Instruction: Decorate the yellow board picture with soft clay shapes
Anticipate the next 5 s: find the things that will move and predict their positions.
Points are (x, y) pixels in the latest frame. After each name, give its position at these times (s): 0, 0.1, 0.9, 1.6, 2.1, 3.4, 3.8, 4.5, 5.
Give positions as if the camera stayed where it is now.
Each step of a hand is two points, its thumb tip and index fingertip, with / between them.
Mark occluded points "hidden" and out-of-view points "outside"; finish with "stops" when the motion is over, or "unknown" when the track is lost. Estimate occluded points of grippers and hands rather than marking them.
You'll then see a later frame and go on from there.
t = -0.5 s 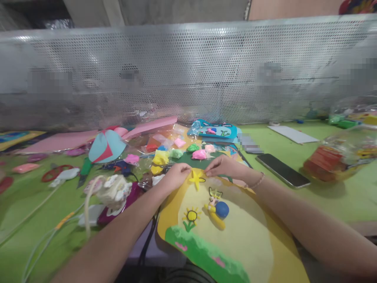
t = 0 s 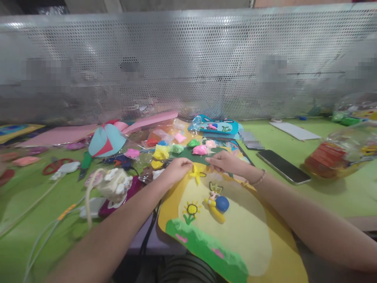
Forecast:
yellow picture board: (227, 223) (227, 222) (229, 220) (229, 220) (229, 220) (230, 220) (230, 220) (229, 219) (228, 213)
right hand: (204, 162)/(211, 172) (205, 163)/(208, 170) (205, 166)/(204, 165) (203, 166)/(206, 166) (203, 166)/(205, 166) (206, 166)/(204, 167) (206, 166)/(206, 166) (208, 161)/(206, 161) (207, 161)/(201, 162)

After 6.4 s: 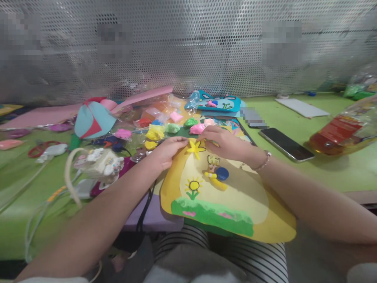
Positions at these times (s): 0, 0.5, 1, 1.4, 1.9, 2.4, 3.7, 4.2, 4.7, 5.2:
yellow picture board: (225, 191) (226, 194) (227, 204) (228, 210) (221, 200) stops
small bag of black clay: (138, 155) (138, 155) (138, 155) (138, 155) (138, 155) (138, 155) (194, 147) (194, 148) (192, 146) (190, 143)
left hand: (191, 144)/(191, 143) (193, 145)/(194, 143) (198, 147)/(196, 146) (199, 148)/(196, 147) (188, 144)/(191, 145) (167, 145)/(169, 144) (203, 142)/(202, 149) (205, 148)/(200, 152) (203, 146)/(199, 150) (202, 144)/(198, 148)
right hand: (208, 143)/(196, 144) (201, 148)/(197, 145) (205, 153)/(200, 149) (205, 154)/(201, 150) (209, 153)/(200, 140) (213, 146)/(208, 143) (205, 143)/(202, 148) (204, 144)/(211, 152) (203, 143)/(199, 146) (203, 141)/(205, 145)

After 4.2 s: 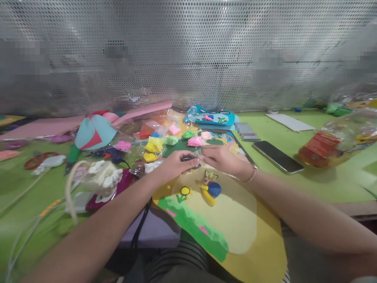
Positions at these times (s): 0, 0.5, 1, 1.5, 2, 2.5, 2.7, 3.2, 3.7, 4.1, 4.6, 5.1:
small bag of black clay: (191, 160) (189, 158) (188, 156) (185, 155) (137, 171) stops
thin black clay strip: hidden hidden hidden (203, 147) (202, 148) (201, 149) (201, 151) (200, 153) (199, 151) (199, 159) stops
left hand: (202, 161)/(198, 164) (200, 159)/(197, 162) (199, 157)/(196, 160) (193, 156)/(191, 155) (173, 161)/(181, 149) (178, 162)/(178, 162) (181, 163)/(180, 164) (186, 162)/(188, 161) (188, 160)/(189, 156) stops
right hand: (200, 157)/(207, 164) (200, 156)/(196, 158) (200, 154)/(202, 157) (203, 145)/(202, 147) (202, 151)/(200, 149) (201, 154)/(199, 148) (201, 157)/(199, 150) (201, 157)/(199, 151) (201, 152)/(197, 150) (199, 160)/(203, 158) (199, 152)/(201, 157) (199, 156)/(201, 156)

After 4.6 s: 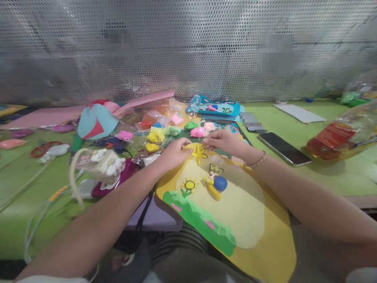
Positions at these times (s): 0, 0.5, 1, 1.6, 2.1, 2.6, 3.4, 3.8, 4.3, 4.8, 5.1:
right hand: (202, 142)/(204, 147) (202, 146)/(204, 147) (202, 146)/(203, 146) (203, 145)/(198, 139) (204, 148)/(204, 143) (204, 147)/(203, 144) (203, 150)/(205, 152) (203, 148)/(206, 149) (205, 149)/(206, 144) (202, 145)/(205, 147) (205, 150)/(205, 146)

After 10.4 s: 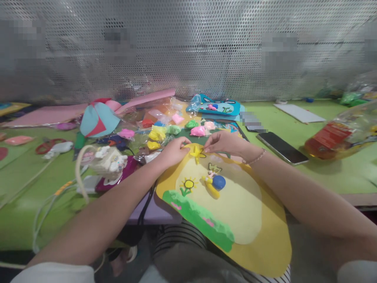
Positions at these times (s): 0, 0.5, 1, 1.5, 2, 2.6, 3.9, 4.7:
right hand: (204, 152)/(205, 149) (203, 140)/(202, 144) (205, 149)/(207, 147) (204, 146)/(201, 146) (204, 145)/(200, 149) (205, 146)/(202, 147) stops

